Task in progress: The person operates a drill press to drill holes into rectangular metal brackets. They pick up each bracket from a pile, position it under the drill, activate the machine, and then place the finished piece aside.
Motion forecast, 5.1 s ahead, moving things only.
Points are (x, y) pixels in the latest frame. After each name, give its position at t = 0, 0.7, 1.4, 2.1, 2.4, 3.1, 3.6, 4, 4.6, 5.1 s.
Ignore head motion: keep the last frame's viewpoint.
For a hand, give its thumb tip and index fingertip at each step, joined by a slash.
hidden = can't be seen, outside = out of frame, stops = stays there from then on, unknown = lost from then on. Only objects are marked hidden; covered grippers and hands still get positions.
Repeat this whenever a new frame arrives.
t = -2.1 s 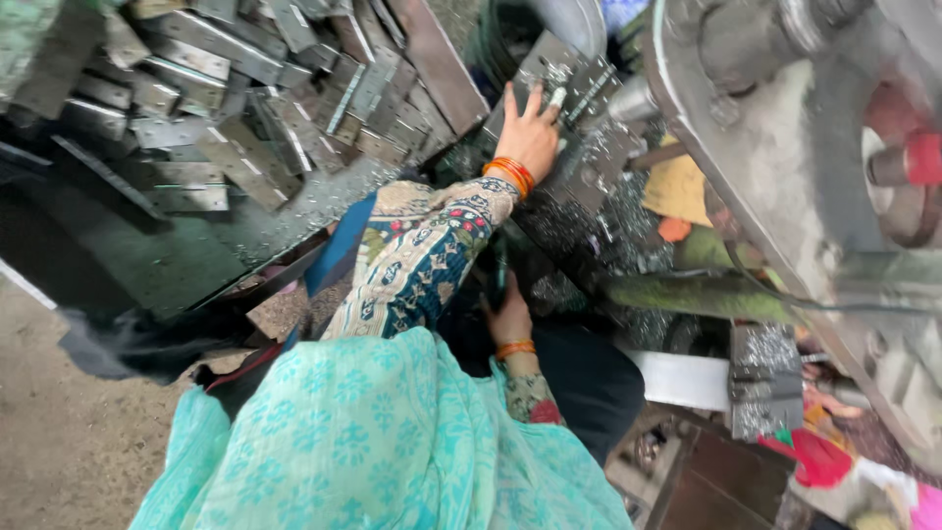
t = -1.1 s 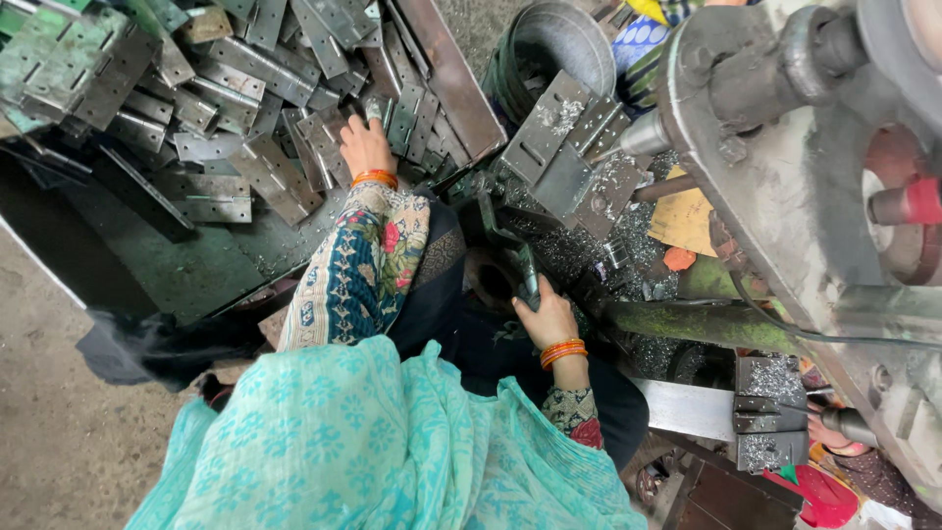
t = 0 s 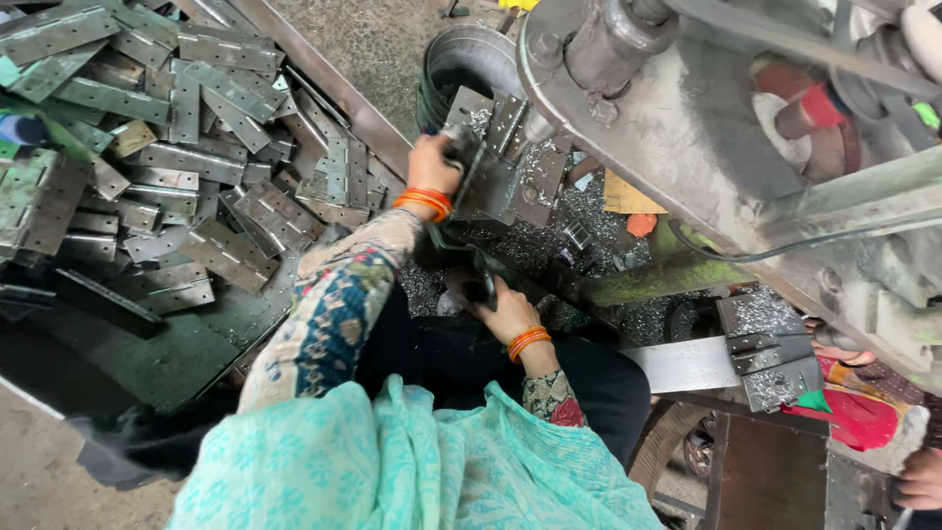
dark metal lever handle: (484, 278) (489, 276) (477, 303) (473, 305) (489, 284) (480, 297) (472, 302) (482, 278) (490, 274) (492, 280)
steel hinge bracket with holes: (471, 169) (489, 168) (496, 155) (494, 156) (497, 147) (492, 141) (505, 131) (491, 137) (495, 178) (527, 190)
left hand: (450, 158)/(454, 132) (479, 198)/(477, 195) (485, 194)/(481, 193) (481, 194)/(484, 183) (482, 188)/(484, 183) (492, 188)/(484, 174) (485, 180)/(482, 174) (478, 190)/(474, 178) (480, 216)/(478, 206) (485, 181)/(490, 169)
right hand: (477, 304)/(496, 272) (479, 295)/(496, 273) (464, 332)/(486, 295) (462, 329)/(485, 295) (482, 308)/(500, 279) (472, 316)/(491, 280) (457, 328)/(479, 300) (475, 303)/(492, 276) (480, 294)/(498, 274) (552, 217)/(566, 208)

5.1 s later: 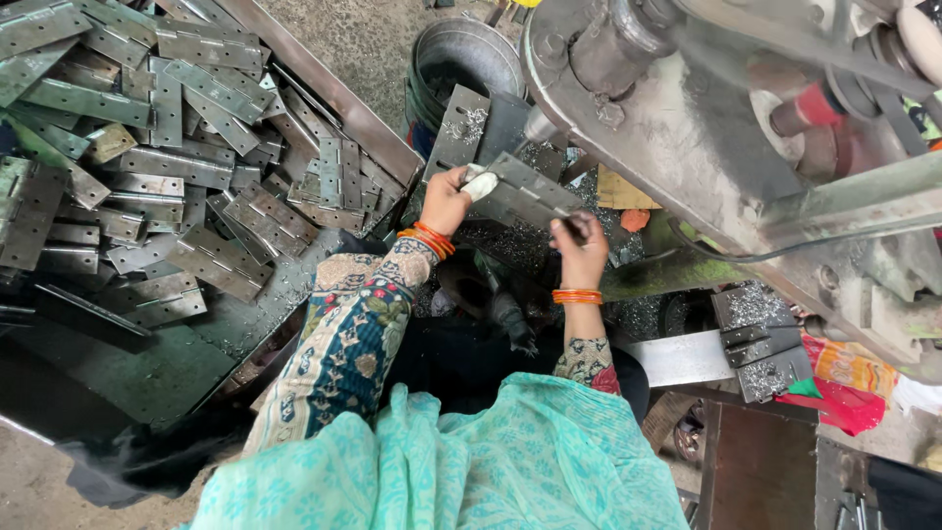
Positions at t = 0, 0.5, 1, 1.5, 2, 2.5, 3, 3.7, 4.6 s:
dark metal lever handle: (496, 284) (496, 284) (475, 297) (478, 296) (489, 282) (489, 287) (476, 297) (481, 299) (477, 285)
steel hinge bracket with holes: (533, 196) (490, 182) (496, 171) (491, 160) (495, 155) (499, 149) (503, 138) (502, 126) (498, 125)
left hand: (487, 184)/(492, 171) (478, 234)/(470, 211) (472, 217)/(474, 204) (477, 197)/(476, 190) (476, 200)/(477, 190) (477, 196)/(479, 189) (484, 186)/(482, 178) (489, 179)/(482, 172) (413, 182)/(402, 160)
right hand: (556, 219)/(570, 209) (492, 232)/(493, 211) (463, 334)/(488, 294) (472, 320)/(490, 281) (481, 307)/(500, 275) (481, 309)/(498, 277) (464, 328)/(484, 293) (476, 327)/(494, 291) (478, 313)/(490, 291)

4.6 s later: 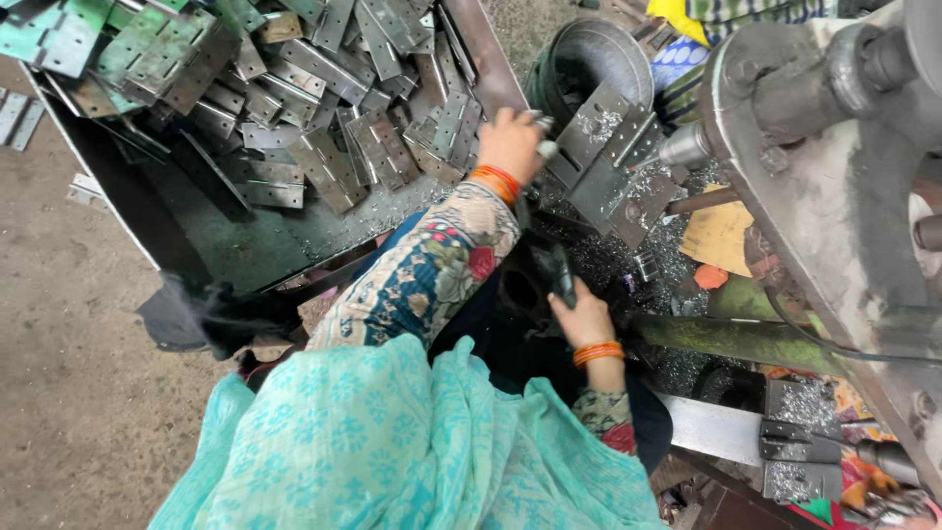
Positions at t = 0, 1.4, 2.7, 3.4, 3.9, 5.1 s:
dark metal lever handle: (562, 274) (572, 268) (542, 293) (543, 297) (549, 293) (565, 280)
steel hinge bracket with holes: (456, 127) (618, 189) (616, 167) (624, 164) (640, 148) (628, 146)
left hand: (546, 153)/(543, 129) (595, 207)/(612, 193) (595, 213)/(614, 195) (599, 196)/(601, 181) (615, 187)/(609, 179) (594, 193)/(593, 180)
right hand: (552, 300)/(568, 285) (555, 290)/(578, 276) (523, 315)/(559, 290) (526, 317)/(556, 293) (534, 313)/(564, 286) (551, 298)/(575, 276)

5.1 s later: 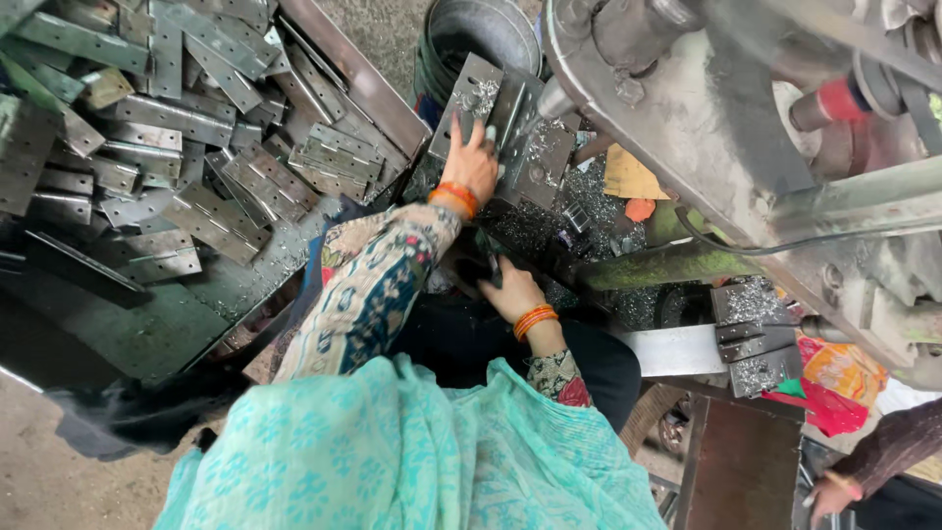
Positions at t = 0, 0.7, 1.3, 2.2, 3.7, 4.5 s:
dark metal lever handle: (490, 262) (495, 253) (498, 274) (482, 279) (491, 266) (490, 281)
steel hinge bracket with holes: (509, 118) (499, 164) (521, 172) (508, 151) (514, 123) (526, 110)
left hand: (490, 171)/(486, 160) (494, 188)/(495, 174) (476, 152)/(474, 120) (490, 189)/(487, 181) (488, 173)/(491, 165) (500, 166)/(495, 160)
right hand: (481, 283)/(499, 255) (490, 268)/(510, 245) (540, 205)/(552, 195) (466, 299)/(488, 273) (479, 289)/(501, 262) (477, 300)/(499, 269)

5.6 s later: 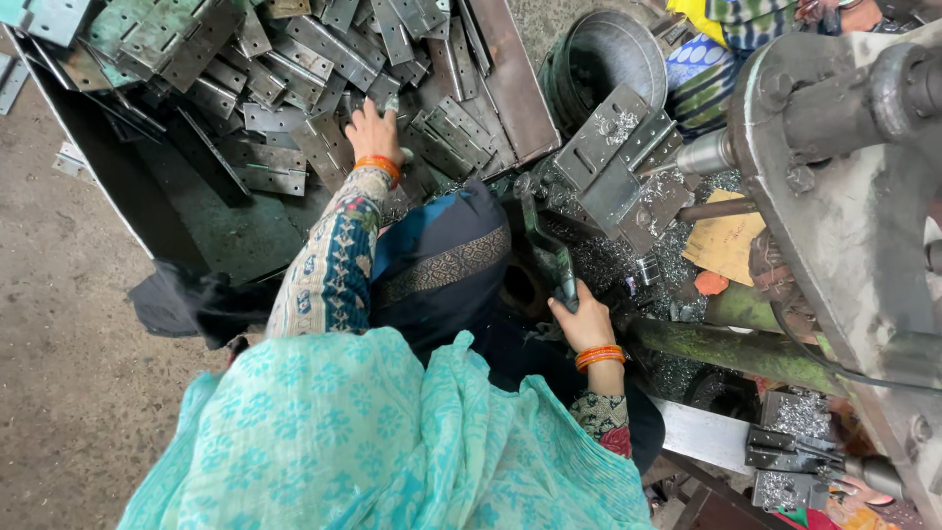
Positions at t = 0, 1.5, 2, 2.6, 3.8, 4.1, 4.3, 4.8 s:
dark metal lever handle: (565, 275) (553, 286) (569, 282) (566, 280) (553, 298) (565, 281) (566, 274) (571, 291)
steel hinge bracket with holes: (386, 156) (612, 169) (629, 159) (641, 144) (655, 143) (616, 185) (613, 182) (629, 212)
left hand: (404, 157)/(390, 116) (592, 202)/(603, 196) (593, 197)/(589, 189) (606, 184)/(607, 177) (610, 185)/(612, 172) (574, 226)/(569, 216) (578, 215)/(579, 199) (602, 207)/(599, 188)
right hand: (551, 300)/(572, 280) (537, 307)/(569, 284) (554, 301)/(578, 280) (550, 300)/(575, 281) (538, 316)/(565, 292) (552, 293)/(573, 276) (555, 289)/(578, 273) (605, 268)/(628, 249)

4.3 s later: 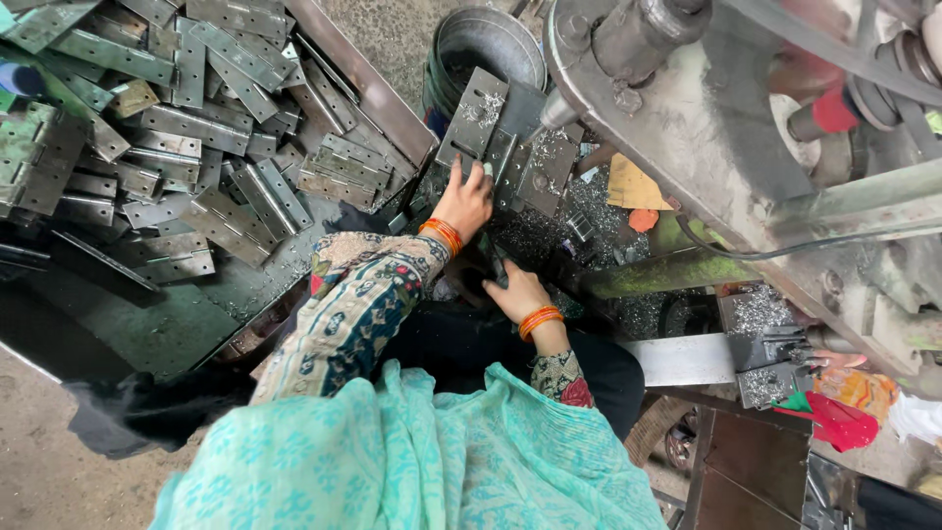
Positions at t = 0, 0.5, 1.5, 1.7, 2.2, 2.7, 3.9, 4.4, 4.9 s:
dark metal lever handle: (495, 265) (505, 279) (503, 266) (483, 284) (499, 279) (506, 270) (487, 298) (491, 268) (494, 268)
steel hinge bracket with holes: (499, 168) (513, 191) (506, 157) (511, 154) (512, 142) (518, 133) (518, 127) (521, 118) (521, 118)
left hand: (484, 208)/(481, 193) (494, 194)/(486, 178) (485, 197)/(492, 180) (490, 194)/(495, 178) (497, 181)/(495, 178) (502, 174)/(502, 169) (486, 165)/(487, 147) (347, 170)/(332, 147) (348, 158)/(330, 129)
right hand: (486, 282)/(506, 260) (526, 247)/(543, 223) (498, 275)/(517, 241) (473, 312)/(498, 281) (489, 299)/(509, 267) (497, 290)/(515, 263) (475, 319)/(497, 284) (483, 295)/(499, 264) (486, 290)/(502, 260)

